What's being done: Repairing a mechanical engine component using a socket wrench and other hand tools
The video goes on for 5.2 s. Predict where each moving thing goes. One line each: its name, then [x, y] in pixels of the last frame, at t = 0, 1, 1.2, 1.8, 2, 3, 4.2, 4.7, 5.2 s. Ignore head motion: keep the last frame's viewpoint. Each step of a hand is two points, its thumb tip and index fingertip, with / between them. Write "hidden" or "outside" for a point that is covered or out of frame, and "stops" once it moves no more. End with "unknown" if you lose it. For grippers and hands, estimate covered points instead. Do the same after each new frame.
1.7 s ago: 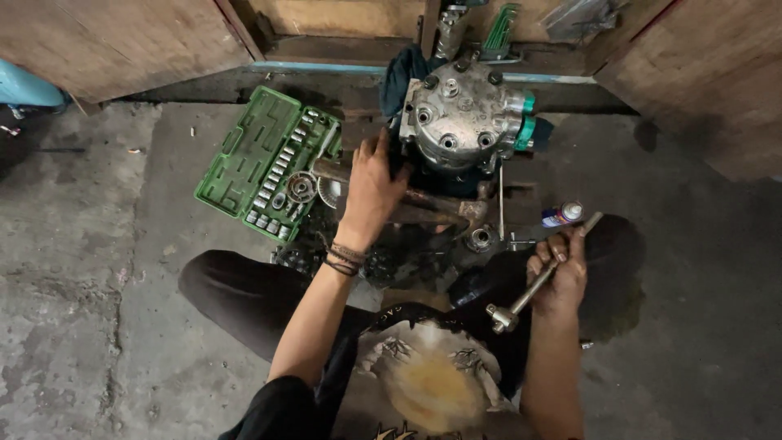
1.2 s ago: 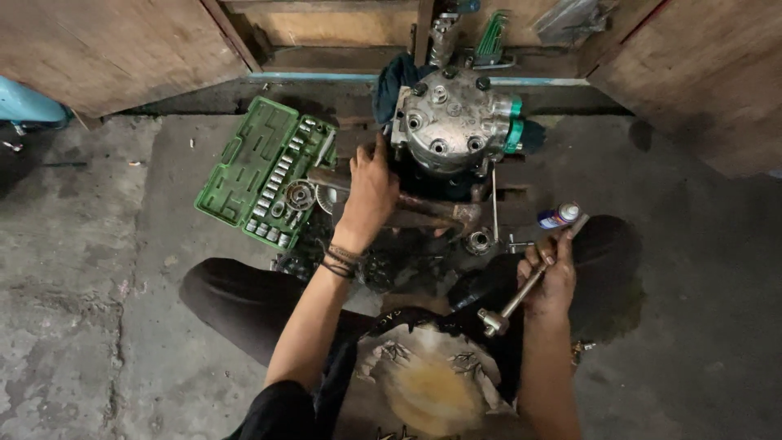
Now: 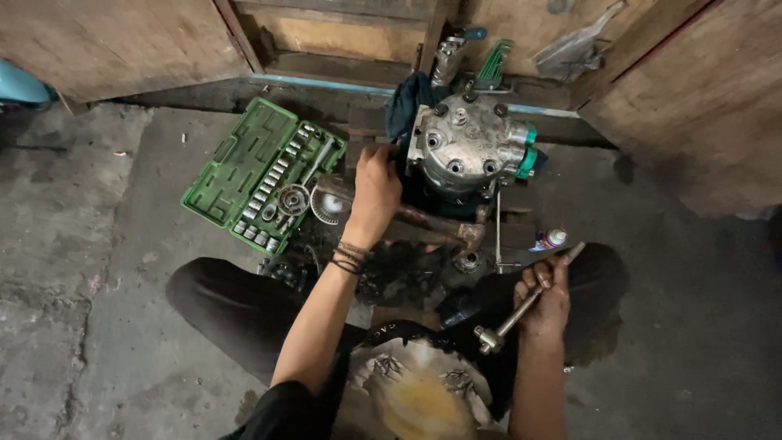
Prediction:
steel sliding T-handle socket wrench: [529, 299] [523, 299] [520, 299] [518, 297] [518, 297] [518, 296] [522, 303] [562, 303] [567, 287]
left hand: [392, 162]/[398, 149] [404, 182]/[402, 152] [406, 194]/[396, 157] [411, 198]/[401, 156] [415, 218]/[399, 158] [385, 189]/[396, 176] [378, 195]/[373, 187] [383, 306]/[374, 308] [376, 315]/[382, 317]
right hand: [570, 256]/[555, 264] [558, 255]/[541, 263] [556, 255]/[540, 267] [552, 256]/[538, 267] [550, 255]/[537, 266] [549, 253]/[537, 266] [560, 263]/[544, 271] [605, 267]/[591, 278] [607, 258]/[594, 264]

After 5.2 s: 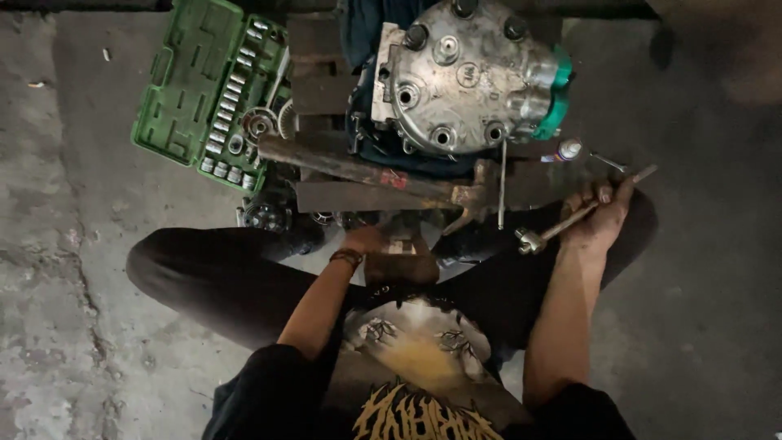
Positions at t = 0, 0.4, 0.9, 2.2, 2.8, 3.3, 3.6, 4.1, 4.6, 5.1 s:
steel sliding T-handle socket wrench: [583, 211] [568, 191] [559, 189] [546, 188] [555, 232] [512, 275] [529, 247] [560, 195] [585, 230] [603, 239]
left hand: [367, 242]/[374, 243] [366, 226]/[361, 227] [368, 208]/[369, 210] [359, 221]/[350, 223] [375, 122]/[367, 130] [345, 108]/[334, 115] [355, 128]/[341, 133] [323, 179]/[309, 180] [287, 196]/[280, 195] [320, 158]/[293, 119]
right hand: [639, 176]/[620, 184] [610, 160]/[595, 173] [598, 152]/[584, 168] [586, 153]/[567, 165] [603, 189]/[579, 207] [610, 182]/[591, 179] [604, 179]/[583, 175] [602, 157]/[584, 164] [646, 214]/[630, 211] [669, 240]/[646, 243]

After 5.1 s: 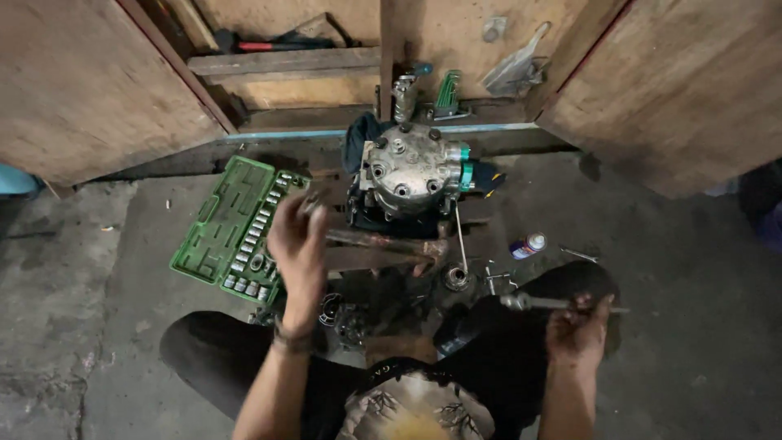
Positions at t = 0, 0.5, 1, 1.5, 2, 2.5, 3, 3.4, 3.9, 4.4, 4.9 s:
steel sliding T-handle socket wrench: [560, 304] [544, 302] [542, 304] [546, 304] [566, 297] [582, 244] [522, 145] [510, 120] [505, 143] [469, 180] [429, 196]
small chrome socket: [310, 205] [406, 101] [413, 113] [415, 117] [412, 113] [410, 112] hidden hidden hidden hidden hidden
left hand: [326, 213]/[313, 190] [410, 112]/[408, 93] [413, 130]/[415, 102] [415, 133]/[422, 111] [423, 124]/[428, 105] [414, 140]/[412, 88] [446, 131]/[436, 92] [427, 88]/[425, 80] [421, 92]/[424, 70] [428, 94]/[438, 84] [434, 98]/[438, 116]
right hand: [610, 298]/[593, 302] [590, 308]/[570, 307] [588, 308]/[569, 311] [595, 308]/[573, 315] [614, 305]/[598, 309] [641, 256]/[625, 261] [581, 130]/[567, 135] [560, 122]/[529, 111] [564, 159]/[528, 140] [479, 246]/[481, 195] [400, 267]/[395, 265]

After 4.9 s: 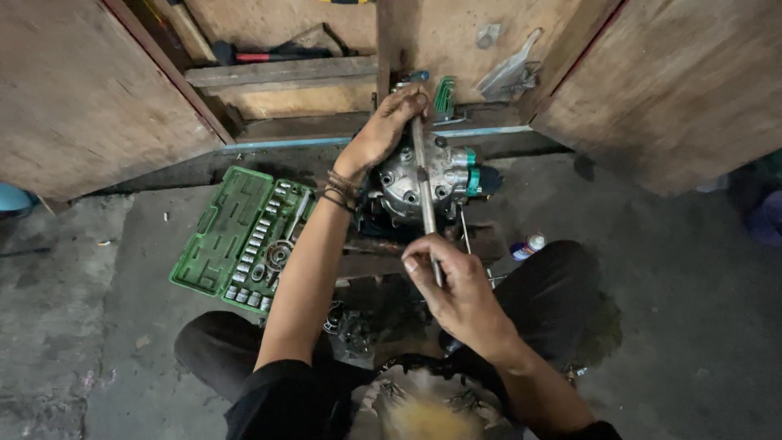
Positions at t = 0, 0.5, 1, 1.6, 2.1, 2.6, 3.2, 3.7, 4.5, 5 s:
steel sliding T-handle socket wrench: [425, 193] [481, 171] [499, 116] [474, 166] [485, 148] [457, 63] [331, 102] [446, 176] [407, 49] [371, 160]
left hand: [424, 100]/[428, 117] [421, 107]/[433, 96] [424, 102]/[422, 113] [422, 103]/[433, 102] [415, 97]/[426, 97] [413, 100]/[421, 100] [420, 121]/[420, 113] [419, 135]/[431, 120] [427, 124]/[427, 110] [444, 126]/[425, 95]
right hand: [404, 263]/[397, 262] [523, 229]/[513, 202] [549, 133]/[547, 122] [522, 229]/[510, 193] [538, 197]/[529, 162] [493, 50]/[485, 21] [311, 119]/[309, 111] [444, 230]/[448, 216] [393, 27]/[403, 15] [338, 214]/[344, 205]

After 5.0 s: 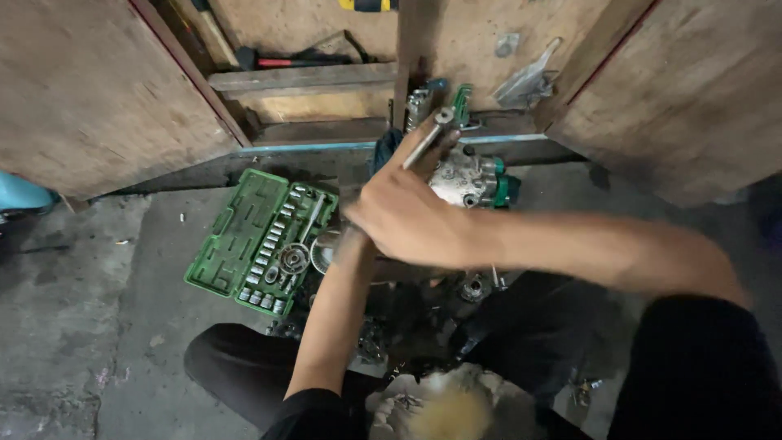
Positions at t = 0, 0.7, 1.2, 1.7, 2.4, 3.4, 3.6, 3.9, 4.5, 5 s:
steel sliding T-handle socket wrench: [398, 172] [512, 103] [392, 80] [448, 206] [461, 63] [492, 194] [539, 138] [492, 82] [352, 128] [496, 197]
left hand: [472, 140]/[453, 109] [462, 143]/[465, 120] [452, 142]/[454, 139] [450, 152]/[464, 129] [452, 138]/[450, 120] [454, 149]/[459, 143] [459, 142]/[452, 146] [454, 139]/[455, 106] [447, 148]/[451, 133] [455, 146]/[463, 116]
right hand: [365, 225]/[370, 217] [559, 70]/[552, 63] [356, 69]/[355, 50] [469, 248]/[441, 234] [458, 31]/[456, 33] [494, 236]/[487, 220] [558, 137]/[551, 139] [499, 53]/[491, 52] [348, 112]/[328, 113] [487, 251]/[487, 228]

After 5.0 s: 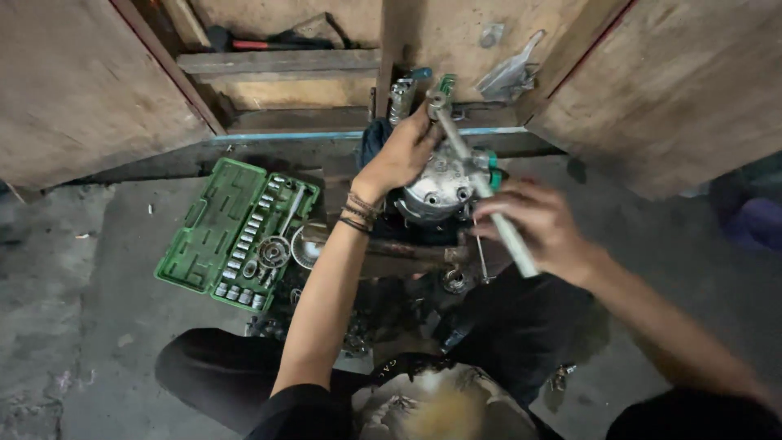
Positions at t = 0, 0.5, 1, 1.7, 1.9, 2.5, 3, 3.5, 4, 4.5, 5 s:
steel sliding T-handle socket wrench: [481, 183] [495, 70] [358, 76] [498, 168] [524, 107] [370, 59] [409, 187] [502, 89] [394, 51] [373, 142] [512, 152]
left hand: [439, 132]/[447, 101] [448, 125]/[446, 105] [443, 126]/[432, 134] [441, 127]/[443, 113] [445, 124]/[435, 128] [438, 120]/[433, 118] [442, 145]/[433, 96] [437, 122]/[435, 123] [433, 121]/[432, 121] [418, 142]/[434, 102] [438, 122]/[440, 109]
right hand: [474, 238]/[474, 215] [508, 37]/[501, 31] [327, 79]/[329, 64] [500, 208]/[501, 194] [564, 88]/[541, 95] [333, 51]/[346, 42] [420, 229]/[401, 220] [538, 70]/[536, 77] [377, 42]/[390, 29] [350, 174]/[351, 172] [512, 175]/[515, 178]

